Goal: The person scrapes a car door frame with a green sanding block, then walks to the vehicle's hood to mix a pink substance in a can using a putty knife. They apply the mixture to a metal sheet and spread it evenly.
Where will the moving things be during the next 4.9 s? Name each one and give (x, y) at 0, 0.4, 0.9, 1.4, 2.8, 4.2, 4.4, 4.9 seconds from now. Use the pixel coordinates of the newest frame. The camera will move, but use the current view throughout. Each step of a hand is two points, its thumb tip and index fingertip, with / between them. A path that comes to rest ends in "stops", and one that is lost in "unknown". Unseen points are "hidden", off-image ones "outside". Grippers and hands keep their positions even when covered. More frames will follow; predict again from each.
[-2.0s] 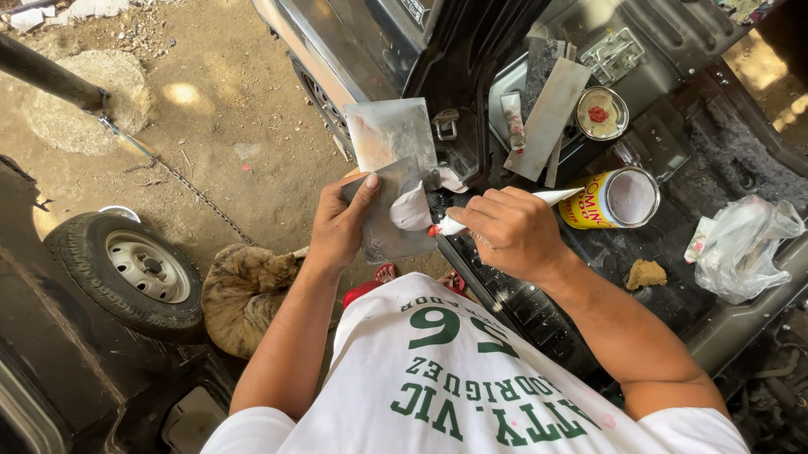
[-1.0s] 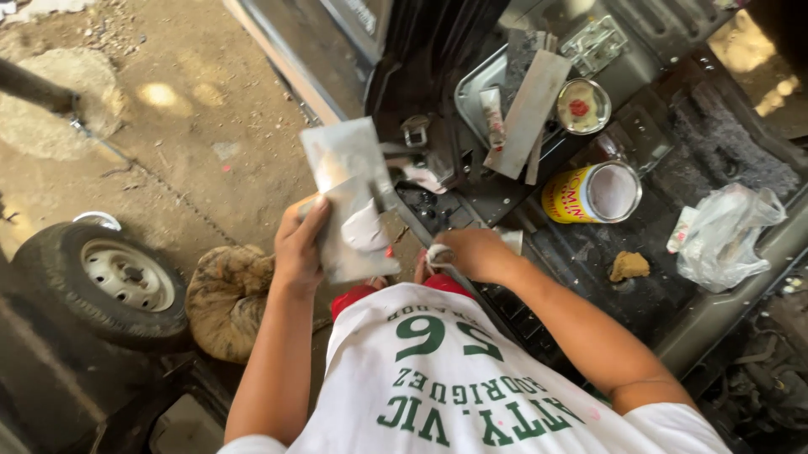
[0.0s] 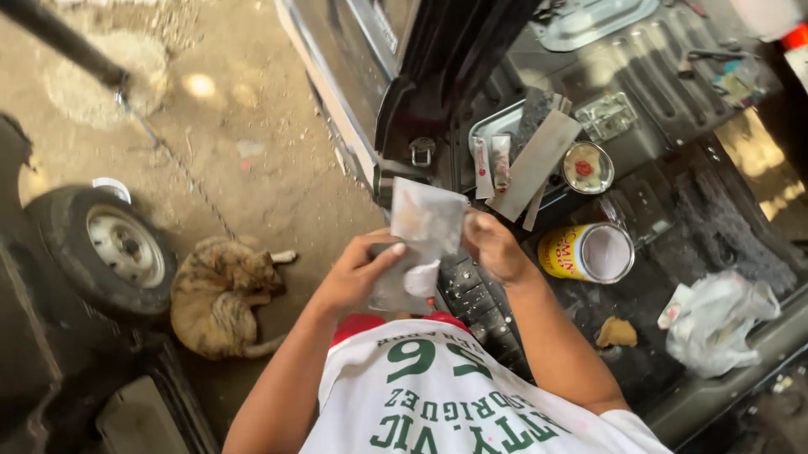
dark metal spreader sheet with pink filler: (404, 277) (347, 222) (394, 340) (368, 338) (396, 361) (362, 320) (364, 347) (391, 361)
light gray metal spreader sheet: (428, 219) (452, 279) (424, 319) (437, 344) (462, 322) (417, 353) (407, 383) (448, 320)
left hand: (405, 246)/(414, 259) (291, 208)/(325, 185) (368, 335)/(377, 345) (330, 342)/(384, 307) (371, 391)/(390, 317) (328, 311)/(359, 262) (315, 323)/(372, 283) (366, 410)/(392, 320)
right hand: (457, 218)/(437, 221) (475, 274)/(480, 258) (439, 325)/(452, 279) (438, 356)/(423, 332) (476, 333)/(486, 291) (435, 368)/(397, 386) (407, 400)/(400, 366) (463, 330)/(472, 288)

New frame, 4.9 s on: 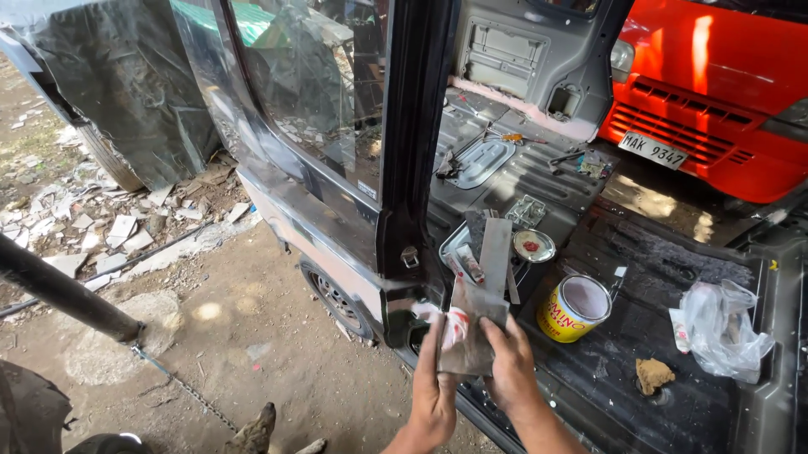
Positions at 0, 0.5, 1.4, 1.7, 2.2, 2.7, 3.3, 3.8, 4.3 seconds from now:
dark metal spreader sheet with pink filler: (446, 340) (424, 352) (422, 340) (401, 324) (409, 356) (403, 314) (410, 351) (434, 350) (417, 379)
light gray metal spreader sheet: (475, 328) (456, 335) (461, 334) (479, 331) (453, 367) (426, 348) (457, 343) (489, 331) (441, 374)
left hand: (444, 374)/(436, 321) (400, 350)/(420, 319) (388, 326)/(412, 300) (366, 332)/(381, 293) (393, 348)/(427, 329) (391, 349)/(389, 298) (380, 342)/(405, 316) (424, 378)/(425, 321) (385, 356)/(406, 334)
right hand: (485, 321)/(480, 303) (462, 349)/(443, 326) (469, 355)/(449, 345) (486, 331)/(476, 322) (485, 392)/(455, 389) (434, 359)/(417, 335) (489, 381)/(453, 357) (496, 333)/(487, 307) (458, 406)/(452, 397)

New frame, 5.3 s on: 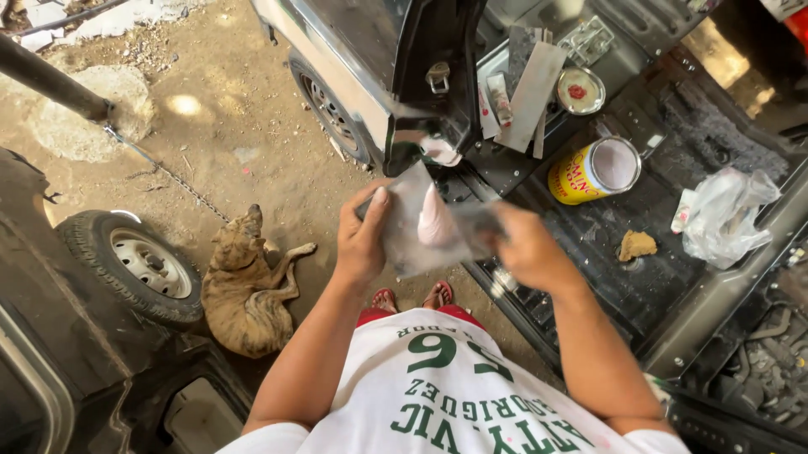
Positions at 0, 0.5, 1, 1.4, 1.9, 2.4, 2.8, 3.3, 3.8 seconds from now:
dark metal spreader sheet with pink filler: (419, 224) (437, 259) (426, 227) (440, 211) (434, 234) (441, 195) (426, 198) (421, 194) (426, 227)
light gray metal spreader sheet: (475, 230) (507, 215) (476, 227) (491, 205) (482, 231) (473, 211) (476, 205) (504, 212) (490, 246)
left hand: (384, 190)/(406, 187) (436, 216)/(437, 237) (400, 201)/(419, 220) (419, 245)/(412, 185) (388, 217)/(417, 188) (417, 216)/(422, 157) (396, 201)/(412, 164) (382, 212)/(405, 167) (402, 213)/(429, 190)
right hand: (474, 233)/(471, 229) (497, 218)/(496, 210) (480, 235)/(468, 220) (494, 200)/(503, 190) (486, 253)/(468, 229) (473, 223)/(467, 191) (500, 235)/(464, 216) (518, 212)/(509, 195) (521, 280)/(488, 268)

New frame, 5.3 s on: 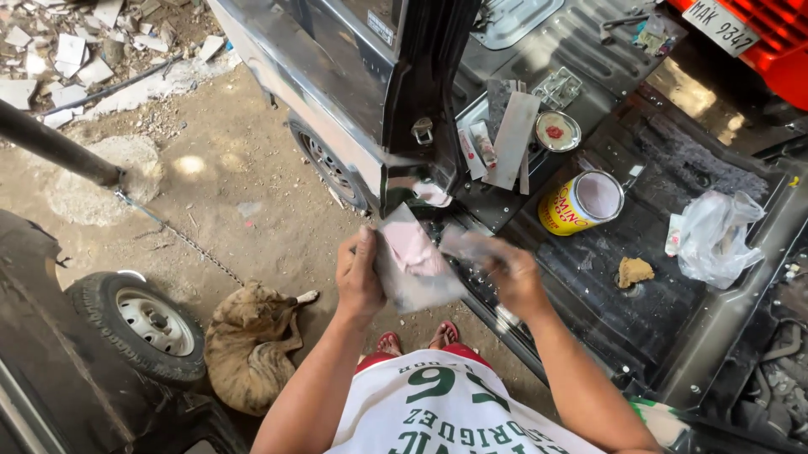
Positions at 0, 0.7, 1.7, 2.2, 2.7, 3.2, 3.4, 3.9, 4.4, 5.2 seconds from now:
dark metal spreader sheet with pink filler: (414, 261) (420, 243) (431, 241) (424, 228) (425, 223) (441, 230) (390, 219) (422, 177) (423, 198) (470, 256)
light gray metal spreader sheet: (470, 248) (474, 258) (475, 227) (455, 233) (470, 222) (480, 186) (450, 239) (448, 202) (482, 210) (514, 188)
left hand: (364, 232)/(389, 253) (380, 217)/(406, 250) (399, 249)/(420, 209) (404, 250)/(410, 200) (380, 198)/(413, 171) (441, 253)/(444, 198) (363, 208)/(402, 195) (397, 222)/(396, 159) (390, 203)/(408, 164) (453, 256)/(476, 226)
right hand: (474, 259)/(464, 246) (473, 265)/(456, 241) (486, 241)/(466, 225) (468, 254)/(448, 227) (481, 245)/(461, 224) (479, 176)/(487, 153) (493, 291)/(446, 266) (468, 231)/(458, 205) (503, 236)/(482, 225) (532, 198)/(538, 151)

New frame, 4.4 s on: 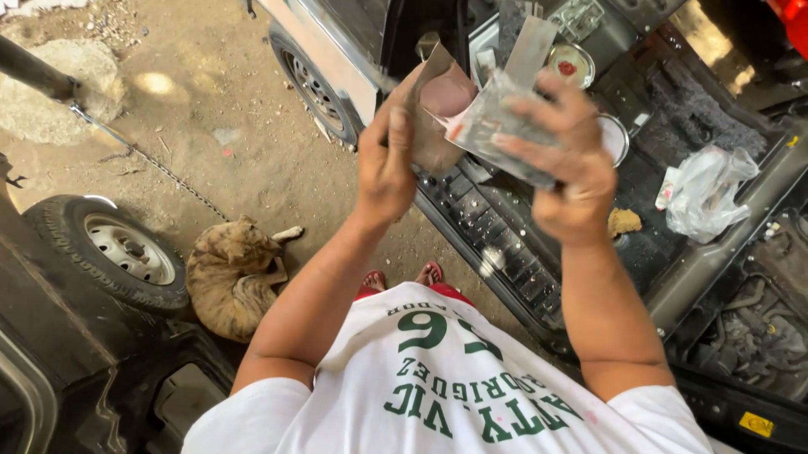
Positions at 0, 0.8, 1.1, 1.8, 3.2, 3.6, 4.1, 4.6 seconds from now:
dark metal spreader sheet with pink filler: (438, 111) (484, 184) (441, 137) (470, 110) (401, 190) (457, 245) (358, 156) (342, 69)
light gray metal spreader sheet: (508, 129) (551, 101) (495, 139) (492, 140) (458, 183) (491, 155) (472, 176) (409, 83)
left hand: (401, 113)/(423, 68) (468, 182)/(493, 151) (379, 120)/(422, 85) (449, 152)/(458, 72) (344, 158)/(387, 145) (452, 198)/(460, 202) (315, 139)/(338, 143) (319, 66)/(330, 57)
right hand: (525, 162)/(508, 145) (573, 113)/(585, 56) (506, 172)/(497, 137) (498, 160)/(493, 125) (456, 210)/(449, 195) (495, 150)/(477, 105) (477, 184)/(475, 166) (408, 100)/(393, 71)

